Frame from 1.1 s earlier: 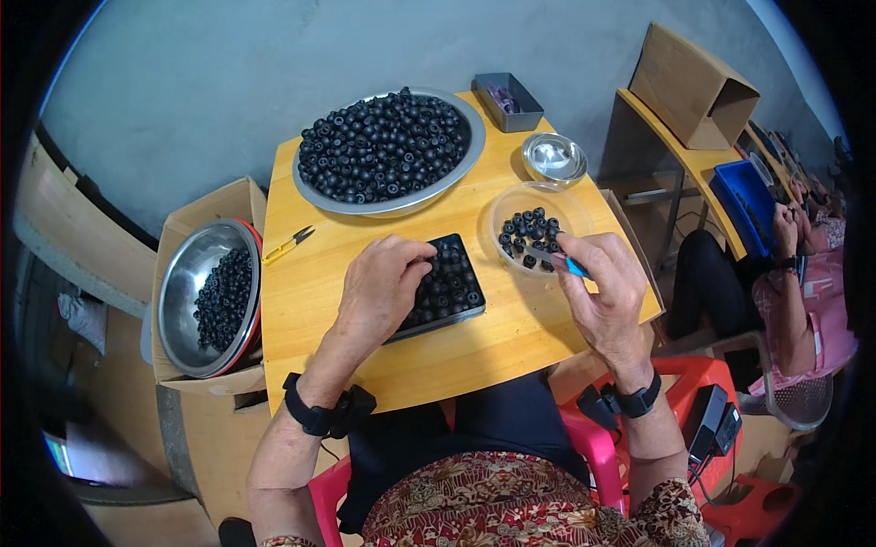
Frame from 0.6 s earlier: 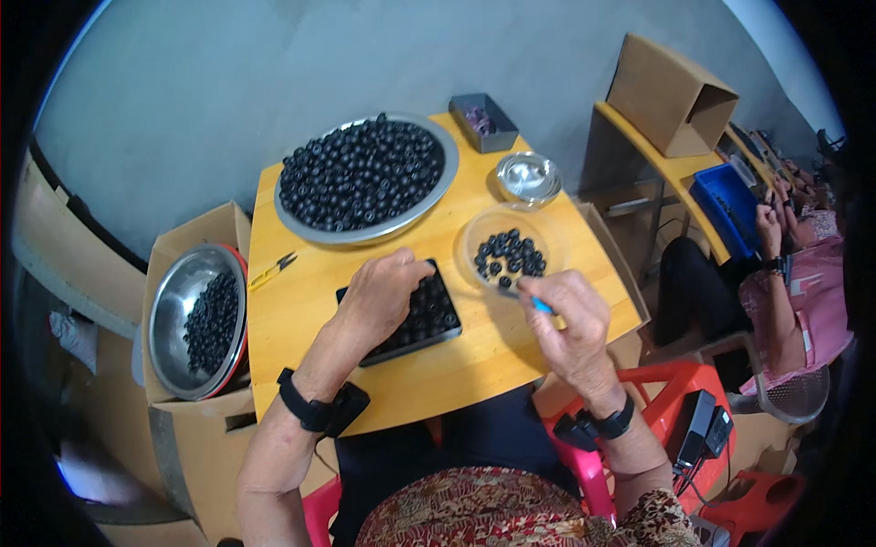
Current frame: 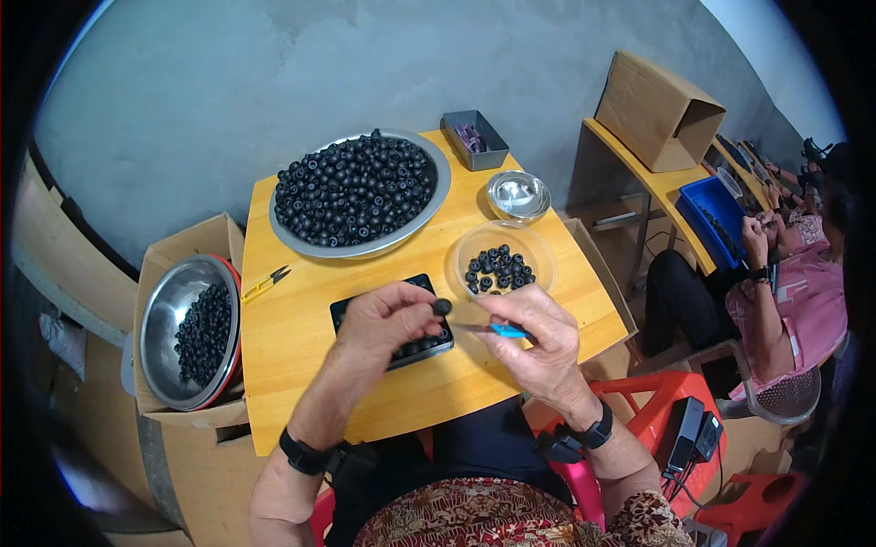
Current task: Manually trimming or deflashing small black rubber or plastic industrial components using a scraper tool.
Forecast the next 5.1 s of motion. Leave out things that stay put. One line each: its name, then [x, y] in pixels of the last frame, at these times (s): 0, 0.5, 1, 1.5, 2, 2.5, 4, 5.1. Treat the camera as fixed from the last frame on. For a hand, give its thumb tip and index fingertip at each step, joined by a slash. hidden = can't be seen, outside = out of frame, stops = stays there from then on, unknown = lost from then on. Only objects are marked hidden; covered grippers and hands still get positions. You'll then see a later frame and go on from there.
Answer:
blue-handled metal scraper: [493, 330] [479, 356] [496, 381] [510, 389] [539, 371] [529, 382] [528, 395] [510, 408]
small black rubber component: [442, 308] [472, 343] [484, 349] [495, 351] [502, 363] [513, 375] [517, 385] [514, 386]
left hand: [429, 309]/[432, 300] [467, 359]/[469, 331] [475, 350]/[490, 343] [487, 358]/[496, 340] [497, 373]/[501, 353] [506, 386]/[510, 365] [508, 395]/[516, 384] [502, 385]/[504, 377]
right hand: [491, 332]/[486, 301] [481, 363]/[473, 329] [498, 365]/[490, 339] [494, 373]/[505, 348] [538, 372]/[537, 338] [545, 378]/[536, 345] [542, 389]/[532, 359] [520, 401]/[517, 366]

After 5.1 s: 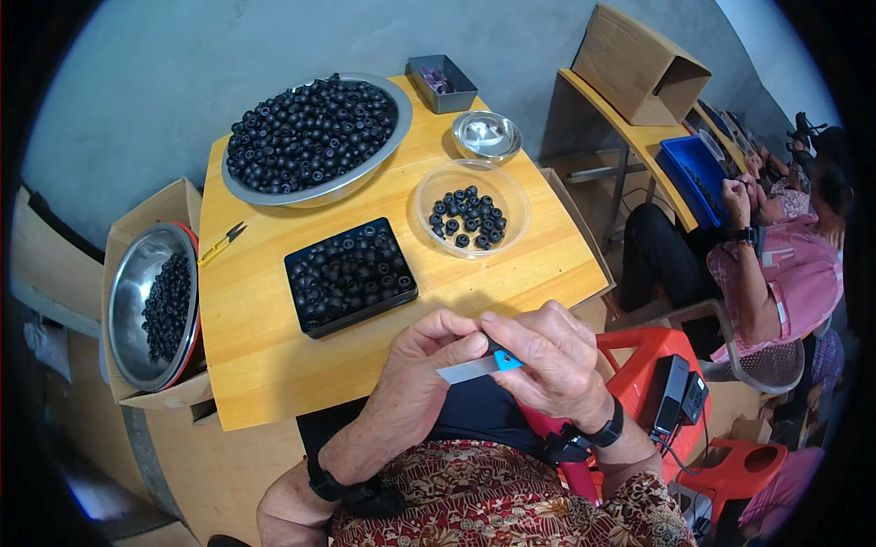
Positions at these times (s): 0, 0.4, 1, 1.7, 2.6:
blue-handled metal scraper: [483, 366] [487, 367] [512, 286] [500, 255] [442, 325]
small black rubber component: [487, 341] [495, 308] [504, 262] hidden hidden
left hand: [473, 340]/[475, 330] [480, 334]/[488, 322] [421, 282]/[425, 265] [372, 254]/[372, 243] [423, 291]/[435, 278]
right hand: [495, 358]/[490, 317] [497, 354]/[491, 319] [505, 285]/[512, 249] [481, 254]/[484, 227] [454, 320]/[441, 286]

